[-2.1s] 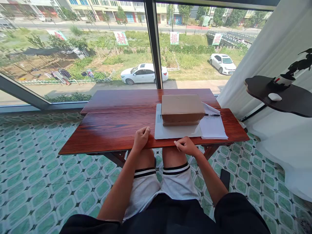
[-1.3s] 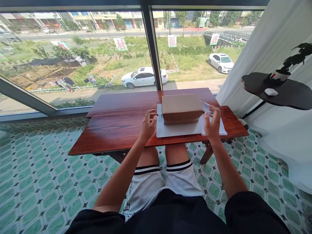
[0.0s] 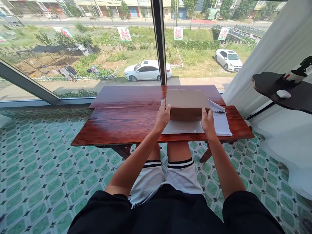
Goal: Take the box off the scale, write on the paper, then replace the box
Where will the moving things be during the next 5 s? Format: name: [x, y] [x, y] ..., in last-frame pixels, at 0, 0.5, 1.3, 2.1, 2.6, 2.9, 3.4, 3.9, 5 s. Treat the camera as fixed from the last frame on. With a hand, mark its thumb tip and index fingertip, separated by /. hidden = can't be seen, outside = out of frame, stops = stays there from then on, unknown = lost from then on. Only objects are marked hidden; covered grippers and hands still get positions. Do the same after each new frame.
brown cardboard box: [187, 104] [172, 101] [142, 105] [135, 108] [135, 109] [135, 110] stops
left hand: [169, 105]/[167, 98] [152, 104]/[153, 96] [122, 110]/[122, 102] [114, 115]/[114, 107] [115, 116]/[114, 108] [115, 117]/[114, 109] [113, 116]/[115, 110] [114, 116]/[107, 110] [178, 129]/[187, 126]
right hand: [204, 108]/[204, 107] [189, 104]/[190, 104] [159, 106]/[162, 106] [153, 109]/[155, 108] [153, 110]/[156, 110] [153, 110]/[156, 110] [153, 111]/[156, 110] [157, 115]/[158, 109] [216, 116]/[212, 120]

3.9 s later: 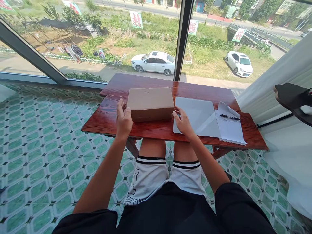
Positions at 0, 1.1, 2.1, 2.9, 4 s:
black pen: [230, 117] [230, 117] [230, 117] [229, 117] [256, 126]
left hand: [129, 107]/[122, 99] [198, 131]/[210, 130] [226, 154]/[229, 154] [226, 155]/[229, 153] [224, 155]/[229, 152]
right hand: [174, 112]/[174, 107] [233, 122]/[226, 125] [239, 127]/[232, 131] [239, 121]/[238, 118] [251, 117]/[252, 119]

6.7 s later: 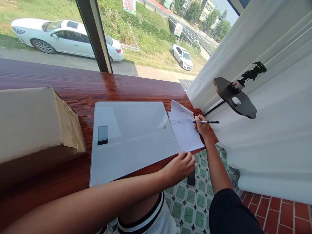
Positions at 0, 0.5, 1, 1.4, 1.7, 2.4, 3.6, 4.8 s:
black pen: [206, 122] [205, 121] [206, 122] [208, 123] [192, 114] [188, 116] stops
left hand: [188, 169]/[192, 162] [188, 169]/[191, 162] [188, 169]/[191, 162] [187, 169]/[191, 162] [187, 169]/[191, 162] [187, 169]/[190, 162] [183, 176]/[189, 172] outside/[136, 221]
right hand: [196, 117]/[197, 123] [195, 117]/[196, 123] [195, 118]/[196, 123] [200, 114]/[198, 116] [196, 116]/[199, 113] [192, 118]/[193, 115] [194, 116]/[189, 119] unknown

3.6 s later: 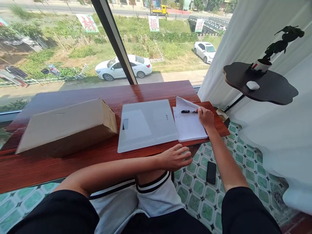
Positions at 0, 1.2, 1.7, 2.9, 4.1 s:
brown cardboard box: [69, 127] [69, 127] [69, 127] [80, 127] [77, 126]
left hand: [184, 162]/[191, 159] [136, 189]/[143, 182] [126, 182]/[133, 178] [74, 146]/[57, 140] [71, 149]/[46, 137]

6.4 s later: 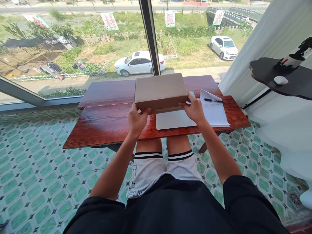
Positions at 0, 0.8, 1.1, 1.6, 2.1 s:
brown cardboard box: [161, 93] [181, 96] stops
left hand: [150, 109]/[144, 103] [169, 109]/[165, 105] [170, 110]/[165, 104] [171, 111]/[166, 103] [166, 113]/[159, 97]
right hand: [180, 103]/[181, 91] [198, 106]/[199, 95] [198, 107]/[199, 95] [199, 107]/[199, 99] [199, 107]/[201, 97]

